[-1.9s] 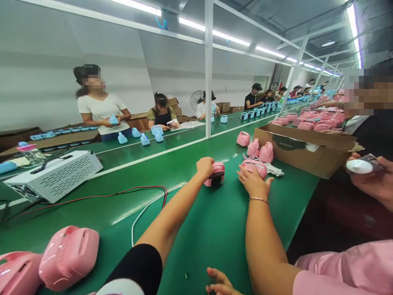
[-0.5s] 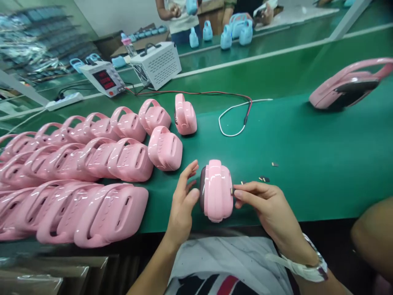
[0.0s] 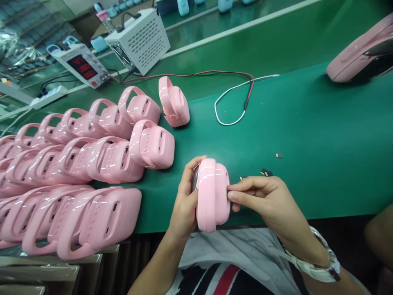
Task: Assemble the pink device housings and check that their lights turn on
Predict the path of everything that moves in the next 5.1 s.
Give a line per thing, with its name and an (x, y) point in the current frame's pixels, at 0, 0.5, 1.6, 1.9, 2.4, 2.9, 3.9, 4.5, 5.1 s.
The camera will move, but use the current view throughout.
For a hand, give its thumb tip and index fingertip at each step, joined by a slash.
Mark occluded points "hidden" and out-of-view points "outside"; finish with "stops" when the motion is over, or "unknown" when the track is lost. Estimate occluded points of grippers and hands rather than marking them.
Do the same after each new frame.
pink speaker with handle: (212, 194) (207, 202) (206, 209) (208, 218) outside hidden hidden outside outside
pink speaker with handle: (174, 102) (174, 102) (174, 102) (169, 109) (226, 138) (235, 132) (235, 132) (242, 134) (263, 184)
small black memory card: (228, 191) (224, 203) hidden hidden hidden hidden hidden (358, 196) (316, 201)
left hand: (209, 189)/(204, 161) (207, 193)/(203, 166) (206, 199)/(209, 170) (209, 209)/(211, 177) (293, 282)/(298, 218) unknown
right hand: (224, 195)/(229, 195) (220, 201)/(235, 193) (187, 117)/(195, 125) (154, 99)/(163, 104) (231, 140)/(241, 144) (291, 151)/(280, 153) outside (355, 194)/(360, 191) (319, 190)/(355, 204)

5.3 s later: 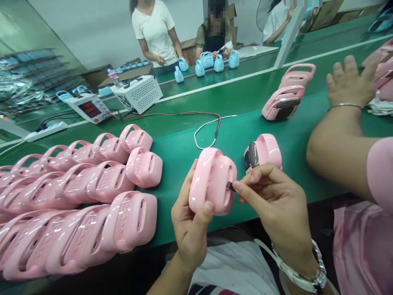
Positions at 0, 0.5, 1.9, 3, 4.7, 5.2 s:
pink speaker with handle: (264, 154) (264, 154) (264, 154) (264, 154) (255, 180) (256, 182)
pink speaker with handle: (212, 182) (218, 184) (224, 189) (225, 189) (195, 178) (203, 177)
small black memory card: (231, 186) (237, 188) (240, 198) hidden hidden hidden
left hand: (207, 197)/(202, 164) (221, 208)/(226, 186) (217, 204)/(226, 183) (196, 190)/(221, 188) (178, 166)/(196, 156) (206, 161)/(221, 156)
right hand: (232, 181)/(247, 187) (236, 183)/(250, 189) (232, 198)/(248, 175) (228, 219)/(236, 161) (257, 188)/(257, 180) (297, 188)/(276, 177)

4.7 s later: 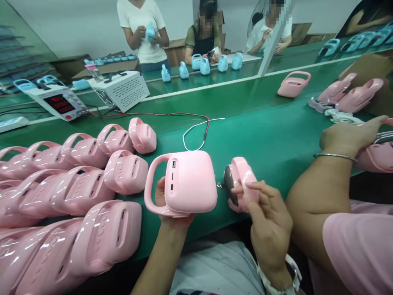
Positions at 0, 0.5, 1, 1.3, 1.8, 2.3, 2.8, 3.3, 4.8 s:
pink speaker with handle: (241, 184) (242, 186) (239, 188) (239, 188) (239, 189) (240, 194) (236, 198) (234, 198) (241, 189)
pink speaker with handle: (183, 184) (191, 182) (219, 153) (232, 141) (228, 138) stops
left hand: (165, 172)/(184, 160) (194, 165)/(209, 160) unknown
right hand: (243, 192)/(243, 185) (279, 191)/(260, 182) (240, 183)/(240, 166) (239, 184)/(240, 167) (241, 183)/(239, 168) (232, 202)/(245, 171) (243, 198)/(245, 174) (243, 199)/(245, 174) (270, 181)/(263, 187)

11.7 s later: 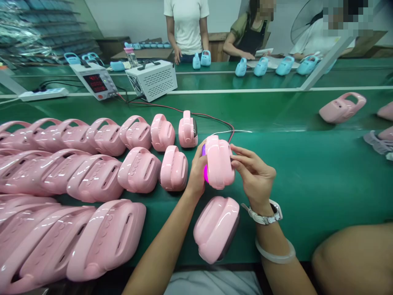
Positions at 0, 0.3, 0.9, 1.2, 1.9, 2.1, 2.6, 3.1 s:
pink speaker with handle: hidden hidden (229, 161) (230, 138) (272, 116) stops
pink speaker with handle: (216, 229) (216, 229) (216, 229) (216, 229) (216, 227) (214, 224) (239, 242) (277, 271)
right hand: (229, 160)/(230, 157) (250, 154)/(247, 155) (249, 165)/(241, 163) (239, 125)/(239, 133) (288, 87)/(280, 89) (288, 136)/(273, 131) outside/(252, 210) (305, 228)/(271, 233)

